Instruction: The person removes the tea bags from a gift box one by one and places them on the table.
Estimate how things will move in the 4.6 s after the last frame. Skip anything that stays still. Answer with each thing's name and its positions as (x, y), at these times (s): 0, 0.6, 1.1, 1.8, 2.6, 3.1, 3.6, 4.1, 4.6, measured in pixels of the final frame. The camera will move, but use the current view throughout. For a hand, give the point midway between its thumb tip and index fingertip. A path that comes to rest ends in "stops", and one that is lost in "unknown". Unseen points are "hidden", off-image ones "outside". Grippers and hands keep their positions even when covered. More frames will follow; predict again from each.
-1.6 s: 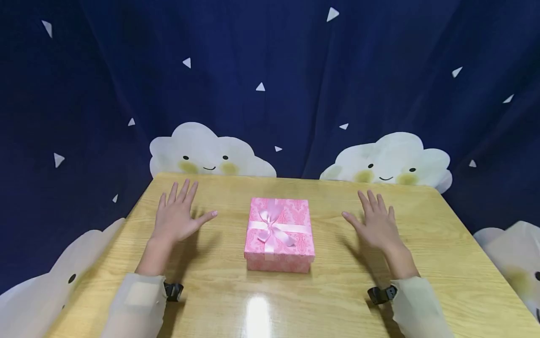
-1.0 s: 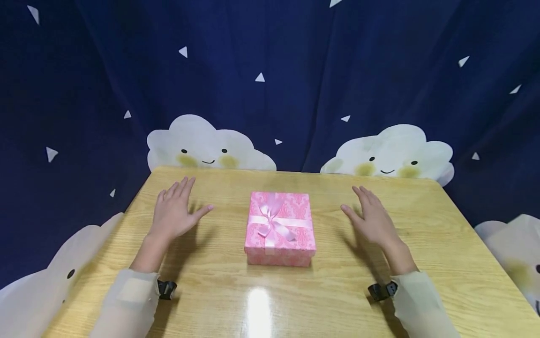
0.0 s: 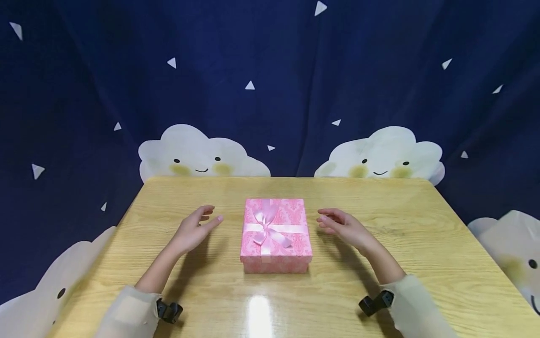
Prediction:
left hand: (220, 211) (238, 217) (246, 225) stops
right hand: (322, 215) (311, 220) stops

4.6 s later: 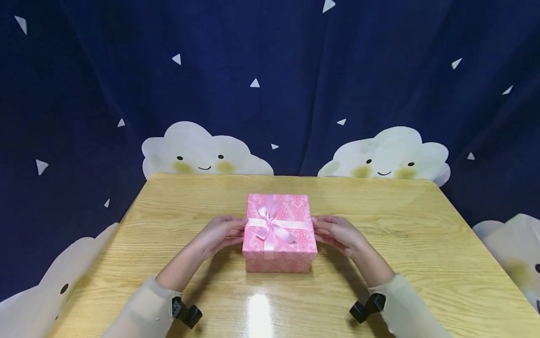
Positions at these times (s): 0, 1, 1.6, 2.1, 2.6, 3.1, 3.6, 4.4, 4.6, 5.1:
pink gift box lid with ribbon bow: (279, 223) (279, 218) (268, 214) (256, 210) (228, 202) (198, 206) (181, 220) (184, 235) stops
left hand: (250, 222) (249, 217) (238, 212) (227, 209) (200, 202) (175, 203) (161, 215) (165, 232) (164, 227) (192, 206)
right hand: (313, 221) (314, 215) (306, 210) (292, 205) (267, 197) (240, 200) (216, 211) (213, 220) (211, 215) (244, 194)

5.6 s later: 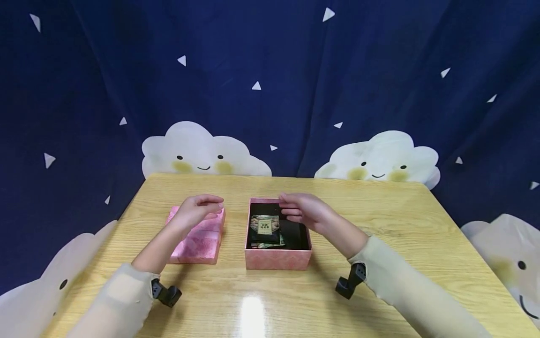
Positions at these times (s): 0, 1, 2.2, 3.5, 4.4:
left hand: (224, 203) (250, 221) stops
right hand: (282, 198) (282, 213) (276, 217) (272, 216) (280, 207)

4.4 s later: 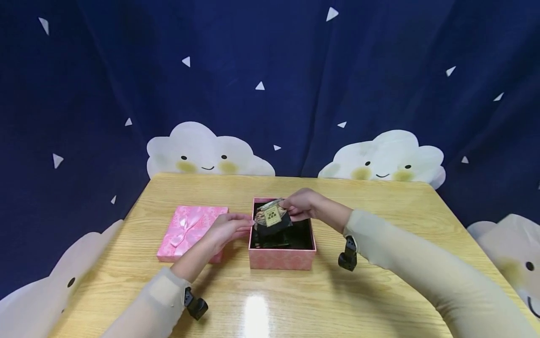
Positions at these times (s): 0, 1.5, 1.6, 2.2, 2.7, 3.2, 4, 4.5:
tea bag with yellow label: (273, 218) (314, 218) (317, 217) (335, 218) (352, 221) (358, 227) (356, 222) (343, 215)
right hand: (283, 207) (328, 210) (331, 211) (351, 214) (367, 217) (372, 223) (370, 217) (357, 210)

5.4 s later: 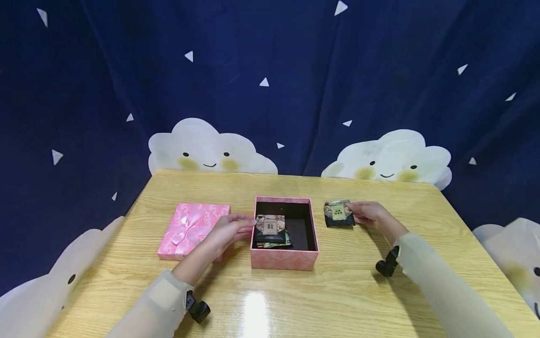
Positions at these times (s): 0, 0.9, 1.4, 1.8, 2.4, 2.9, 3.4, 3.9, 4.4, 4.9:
tea bag with yellow label: (339, 214) (335, 224) stops
right hand: (351, 205) (359, 206) (346, 199) (326, 200) (283, 209) (281, 215) (282, 213) (276, 212) (269, 215) (275, 220)

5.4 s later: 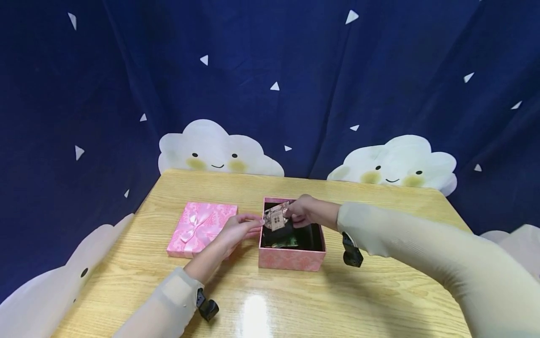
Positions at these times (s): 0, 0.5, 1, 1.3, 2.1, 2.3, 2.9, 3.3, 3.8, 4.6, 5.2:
tea bag with pink label: (278, 221) (283, 217) (294, 206) (302, 203) (329, 201) (335, 203) (351, 208) (359, 213) (375, 215) (384, 220) (383, 221)
right hand: (288, 215) (293, 207) (306, 201) (315, 198) (342, 198) (349, 201) (365, 206) (372, 209) (388, 209) (397, 214) (399, 217)

